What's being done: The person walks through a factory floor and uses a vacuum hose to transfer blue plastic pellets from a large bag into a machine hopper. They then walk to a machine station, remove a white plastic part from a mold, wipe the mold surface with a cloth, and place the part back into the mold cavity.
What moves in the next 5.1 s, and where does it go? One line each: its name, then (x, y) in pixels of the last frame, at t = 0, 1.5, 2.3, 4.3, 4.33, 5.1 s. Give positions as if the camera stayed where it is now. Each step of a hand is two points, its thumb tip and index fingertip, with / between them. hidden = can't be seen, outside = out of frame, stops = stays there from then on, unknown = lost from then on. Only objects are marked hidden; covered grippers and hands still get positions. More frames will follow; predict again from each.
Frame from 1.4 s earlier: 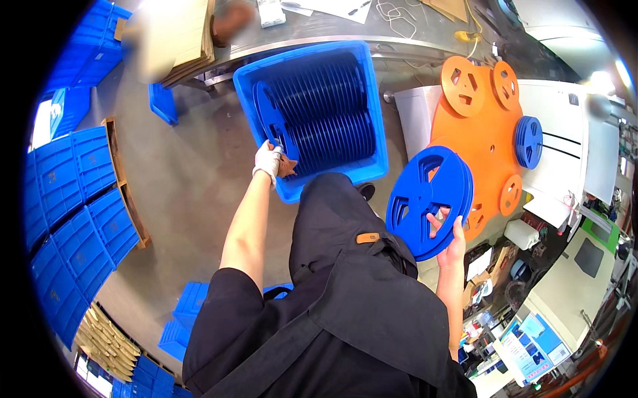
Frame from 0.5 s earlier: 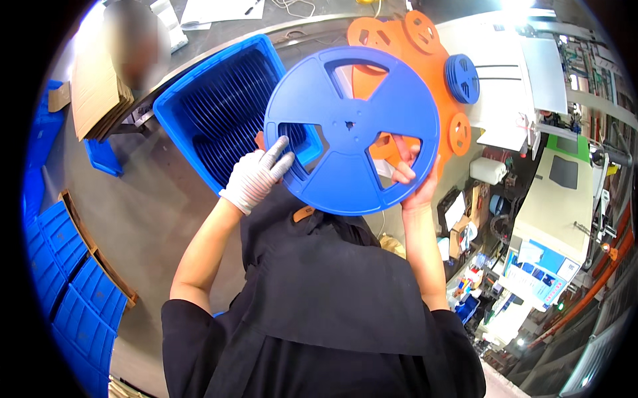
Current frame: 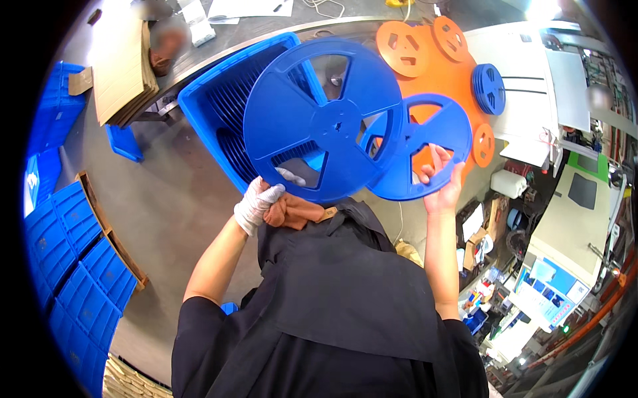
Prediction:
blue plastic reel: (334, 125) (219, 133) hidden hidden hidden hidden
blue plastic reel: (416, 142) (383, 154) (373, 136) (214, 134) (216, 131) hidden
brown rag: (294, 212) (247, 172) (278, 135) (250, 171) (249, 169) (374, 108)
left hand: (283, 188)/(290, 177) (231, 157)/(227, 153) (293, 161)/(309, 150) (231, 153)/(226, 153) (234, 153)/(227, 152) (399, 108)/(399, 118)
right hand: (465, 162)/(439, 147) (446, 164)/(420, 155) (459, 166)/(432, 156) (413, 183)/(397, 178) (412, 184)/(396, 180) (377, 240)/(374, 242)

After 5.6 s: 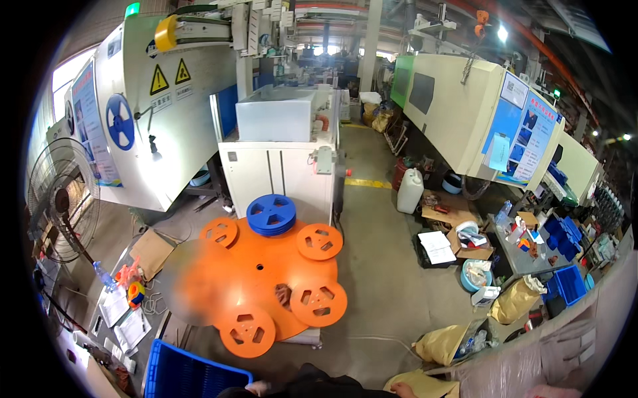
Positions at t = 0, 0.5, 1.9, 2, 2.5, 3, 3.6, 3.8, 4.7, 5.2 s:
left hand: (257, 351)/(259, 353) (310, 308)/(312, 311) (351, 172)/(350, 175) (355, 154)/(352, 156) (349, 156)/(346, 159) (336, 128)/(335, 130) (339, 131)/(339, 132) (340, 128)/(338, 130) (342, 105)/(340, 108) (331, 93)/(333, 97)
right hand: (389, 381)/(390, 385) (405, 298)/(403, 299) (421, 191)/(421, 193) (424, 190)/(423, 191) (377, 138)/(377, 140) (380, 136)/(380, 137) (370, 118)/(370, 120) (367, 115)/(367, 117) (357, 104)/(357, 105) (340, 93)/(340, 95)

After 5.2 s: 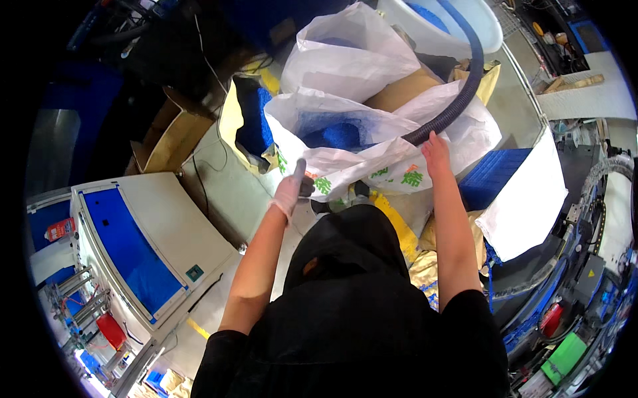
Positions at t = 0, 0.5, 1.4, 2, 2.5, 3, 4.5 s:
dark ribbed vacuum hose: (461, 102) (460, 102) (396, 74) (340, 52) (325, 71) (362, 85) (344, 110)
white sack of blue pellets: (339, 144) (338, 144) (330, 160) (328, 149) (328, 157) (336, 155) (316, 150)
left hand: (300, 162)/(310, 183) (324, 142)/(305, 139) (311, 228)/(308, 228) (353, 178)/(332, 138) (344, 164)/(337, 147) (345, 172)/(339, 159) (349, 190)/(323, 156)
right hand: (430, 137)/(429, 138) (423, 131)/(430, 132) (390, 88)/(406, 83) (365, 41)/(384, 37) (355, 78)/(374, 76) (376, 112)/(390, 110) (397, 117)/(349, 122)

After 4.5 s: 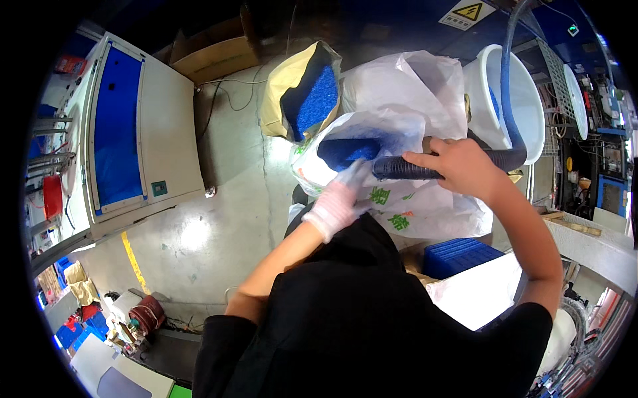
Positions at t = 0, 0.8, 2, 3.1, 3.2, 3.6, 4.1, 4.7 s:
dark ribbed vacuum hose: (459, 163) (446, 145) (394, 105) outside outside hidden hidden hidden
white sack of blue pellets: (354, 154) (353, 144) (336, 138) (254, 229) (254, 229) hidden hidden hidden
left hand: (364, 205)/(363, 165) (384, 170)/(382, 147) (366, 159)/(362, 137) (274, 311)/(277, 307) (256, 313)/(255, 313) (231, 326)/(231, 323) (210, 314)/(214, 312) (83, 289)/(84, 279)
right hand: (445, 175)/(412, 156) (456, 159)/(418, 133) (398, 163)/(379, 147) (225, 275)/(208, 284) (210, 272)/(197, 279) (208, 223)/(204, 221) (145, 263)/(146, 258) (84, 278)/(87, 278)

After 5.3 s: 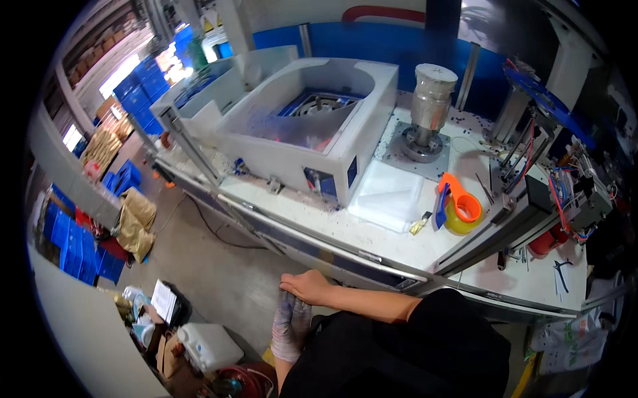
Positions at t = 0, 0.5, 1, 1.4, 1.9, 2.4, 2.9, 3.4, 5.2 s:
small yellow-handled blade: (420, 224) (420, 224) (430, 208) (438, 195) (444, 97) (448, 99) (443, 111) (440, 114) (424, 184)
left hand: (288, 307)/(289, 282) (282, 241)/(314, 216) (267, 210)/(275, 201) (275, 218)/(279, 209) (274, 221)/(279, 209) stops
right hand: (282, 287)/(286, 285) (311, 220)/(319, 219) (435, 228)/(437, 229) (433, 197)/(441, 195) (441, 102)/(448, 100) (442, 106)/(447, 104) (440, 115)/(446, 113) (434, 116)/(441, 113) unknown

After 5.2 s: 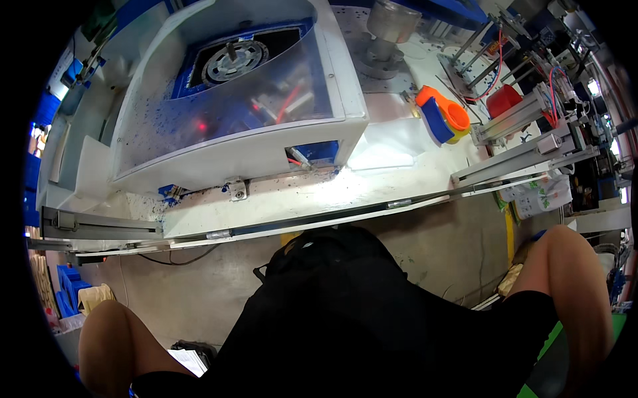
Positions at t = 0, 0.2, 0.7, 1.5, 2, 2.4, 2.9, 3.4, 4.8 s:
worn translucent white cover sheet: hidden hidden hidden outside (409, 17) (452, 104) (462, 112) (473, 120) (493, 125)
flat white cover sheet: (384, 144) (384, 144) (384, 144) (384, 144) (384, 144) (384, 144) (394, 137) (386, 145) (402, 88)

